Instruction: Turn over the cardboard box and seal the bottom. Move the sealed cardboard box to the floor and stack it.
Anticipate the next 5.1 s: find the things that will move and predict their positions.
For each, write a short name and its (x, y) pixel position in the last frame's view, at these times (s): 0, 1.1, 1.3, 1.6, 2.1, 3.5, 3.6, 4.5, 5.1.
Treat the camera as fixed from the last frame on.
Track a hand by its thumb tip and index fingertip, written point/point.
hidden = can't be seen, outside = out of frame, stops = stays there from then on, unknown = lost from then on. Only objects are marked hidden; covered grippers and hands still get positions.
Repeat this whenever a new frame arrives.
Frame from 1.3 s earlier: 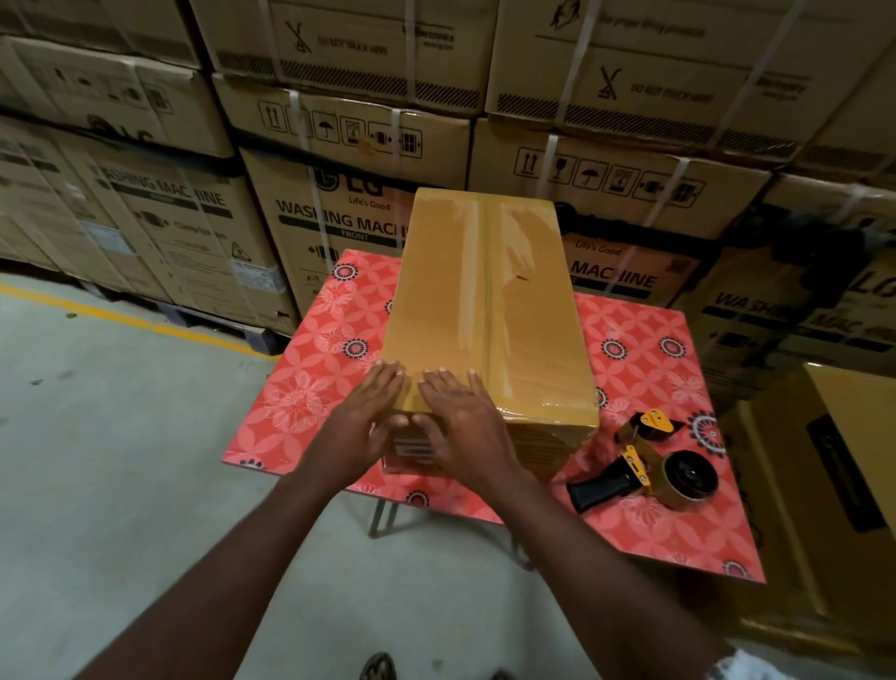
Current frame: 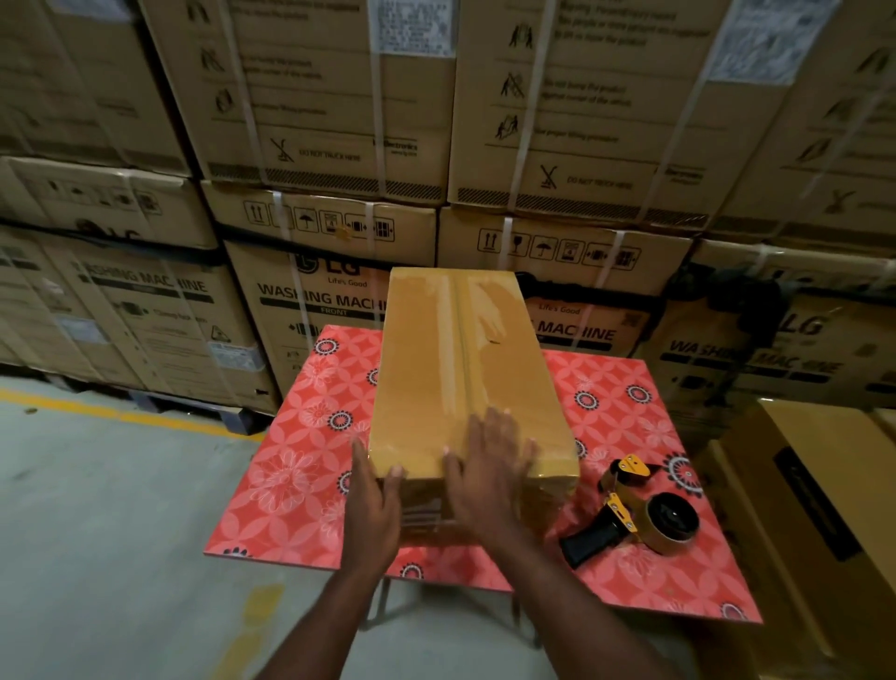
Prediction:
taped brown cardboard box: (469, 388) (486, 402) (479, 399) (478, 399) (477, 391) (764, 428) (798, 438) outside outside
left hand: (397, 464)/(354, 435) (409, 422)/(387, 419) (410, 386)/(392, 395) (416, 347)/(407, 359) (422, 347)/(422, 346) (686, 307)/(689, 335) (720, 311)/(723, 339) (891, 314)/(877, 329) outside
right hand: (450, 447)/(476, 412) (526, 412)/(558, 409) (525, 389)/(544, 389) (526, 368)/(528, 369) (527, 359)/(527, 351) (894, 330)/(867, 338) outside outside outside

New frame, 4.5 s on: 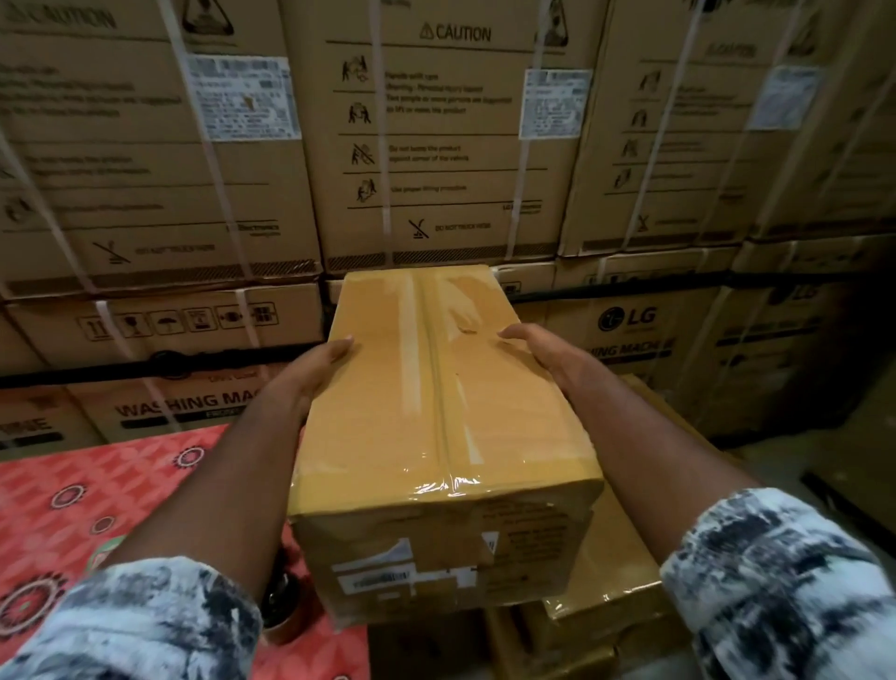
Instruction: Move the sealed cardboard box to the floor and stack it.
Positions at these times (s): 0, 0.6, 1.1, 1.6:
taped brown cardboard box: (437, 423) (557, 441) (592, 451) (583, 455)
left hand: (353, 340)/(360, 354) (478, 375)/(480, 385) (523, 412)/(511, 410) (517, 429)/(503, 417)
right hand: (495, 335)/(507, 352) (609, 358)/(605, 363) (637, 393)/(623, 379) (623, 405)/(614, 389)

